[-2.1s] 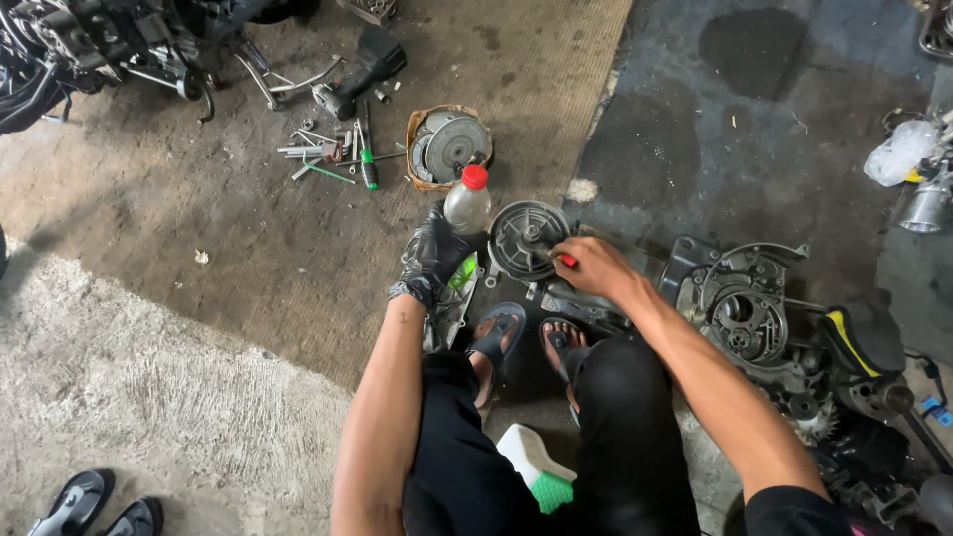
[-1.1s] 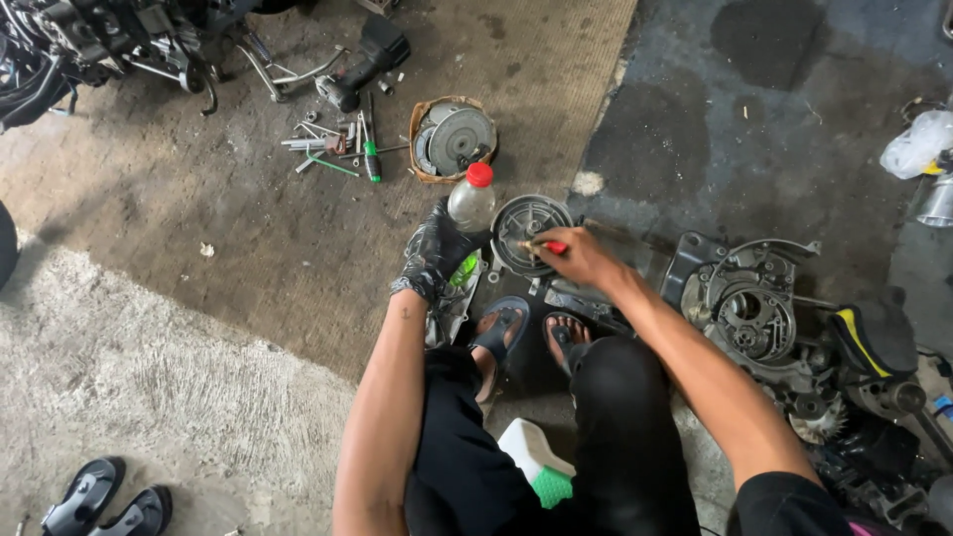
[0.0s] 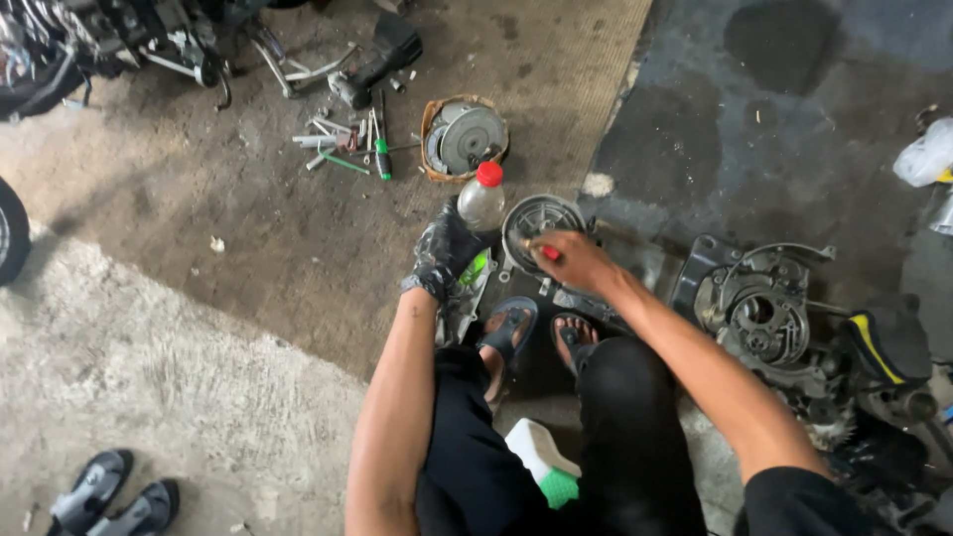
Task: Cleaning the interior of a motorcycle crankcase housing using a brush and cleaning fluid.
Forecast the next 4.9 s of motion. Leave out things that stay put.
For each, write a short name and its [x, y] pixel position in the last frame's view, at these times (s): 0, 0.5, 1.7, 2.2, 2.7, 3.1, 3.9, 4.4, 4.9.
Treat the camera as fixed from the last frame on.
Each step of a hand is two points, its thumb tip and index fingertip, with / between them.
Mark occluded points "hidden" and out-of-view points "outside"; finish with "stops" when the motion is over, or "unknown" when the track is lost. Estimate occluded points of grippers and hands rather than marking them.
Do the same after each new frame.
clear plastic bottle with red cap: [478, 213] [471, 213] [470, 214] [474, 215] [472, 216] [473, 217] [487, 221] [493, 219] [500, 226]
small paintbrush with red handle: [539, 249] [551, 202] [547, 208] [553, 211] [543, 217] [547, 214] [533, 184] [537, 182] [547, 188]
left hand: [505, 234]/[471, 205] [500, 231]/[468, 203] [494, 229]/[466, 206] [498, 230]/[467, 208] [499, 235]/[467, 208] [494, 235]/[473, 211] [514, 235]/[490, 209] [521, 233]/[500, 205] [530, 240]/[509, 214]
right hand: [533, 256]/[529, 251] [542, 202]/[547, 205] [543, 212]/[552, 214] [550, 220]/[567, 222] [545, 217]/[533, 222] [544, 222]/[538, 222] [502, 194]/[508, 175] [512, 186]/[511, 175] [524, 195]/[517, 180]

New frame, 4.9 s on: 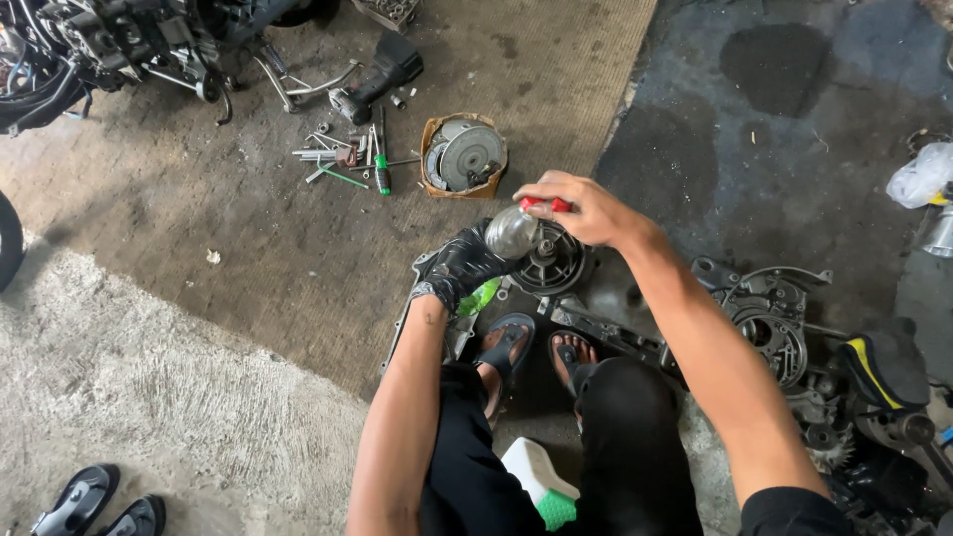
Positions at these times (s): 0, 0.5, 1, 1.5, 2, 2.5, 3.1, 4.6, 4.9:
clear plastic bottle with red cap: [502, 243] [504, 243] [492, 251] [477, 253] [473, 249] stops
small paintbrush with red handle: [549, 205] [551, 204] [570, 181] [583, 204] [574, 213] stops
left hand: [533, 257]/[512, 230] [527, 264]/[503, 235] [516, 269]/[487, 237] [489, 259]/[489, 232] [487, 234]/[486, 238] [478, 225]/[483, 235] [481, 234]/[485, 233] [483, 245]/[484, 234] [486, 247]/[486, 234]
right hand: [527, 212]/[520, 198] [532, 211]/[534, 199] [554, 186]/[561, 191] [584, 199]/[586, 197] [575, 211]/[574, 207] [576, 209]/[576, 206] [575, 210]/[575, 207] stops

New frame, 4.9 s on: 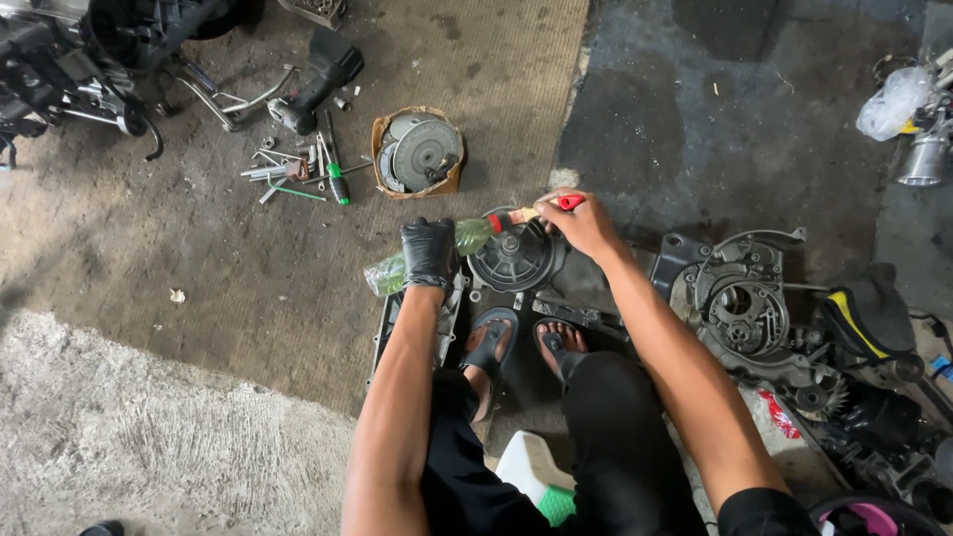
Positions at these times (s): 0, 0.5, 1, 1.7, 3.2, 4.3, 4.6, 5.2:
clear plastic bottle with red cap: [435, 252] [433, 250] [435, 246] [433, 246] [441, 232] stops
small paintbrush with red handle: [539, 210] [539, 209] [541, 209] [542, 207] [500, 225] [499, 222] [508, 216] [496, 238]
left hand: [451, 252]/[449, 240] [455, 248]/[450, 236] [452, 249]/[452, 233] [450, 242]/[448, 228] [470, 242]/[443, 212] stops
right hand: [541, 209]/[538, 205] [540, 209]/[538, 204] [542, 211]/[538, 204] [542, 207]/[541, 201] [494, 231]/[495, 228] [496, 226]/[495, 221] [510, 221]/[508, 218] [497, 250]/[492, 243]

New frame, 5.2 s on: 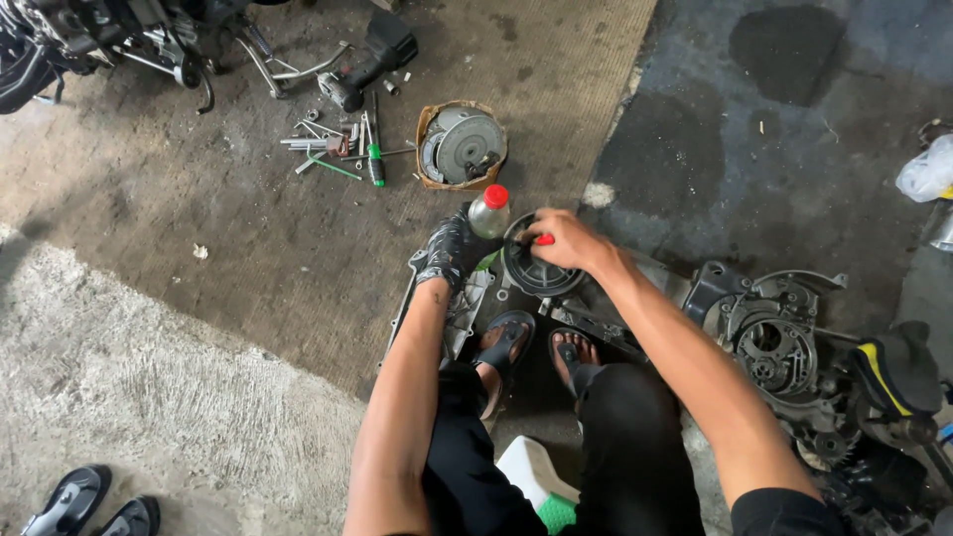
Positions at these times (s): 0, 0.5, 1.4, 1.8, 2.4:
clear plastic bottle with red cap: [487, 226] [488, 228] [479, 225] [413, 219] [357, 314]
left hand: [509, 240]/[483, 209] [515, 240]/[490, 213] [504, 239]/[478, 206] [442, 223]/[408, 206] [378, 298]/[347, 303]
right hand: [532, 251]/[528, 244] [546, 231]/[545, 228] [533, 251]/[528, 247] [546, 238]/[540, 231] [548, 242]/[540, 232]

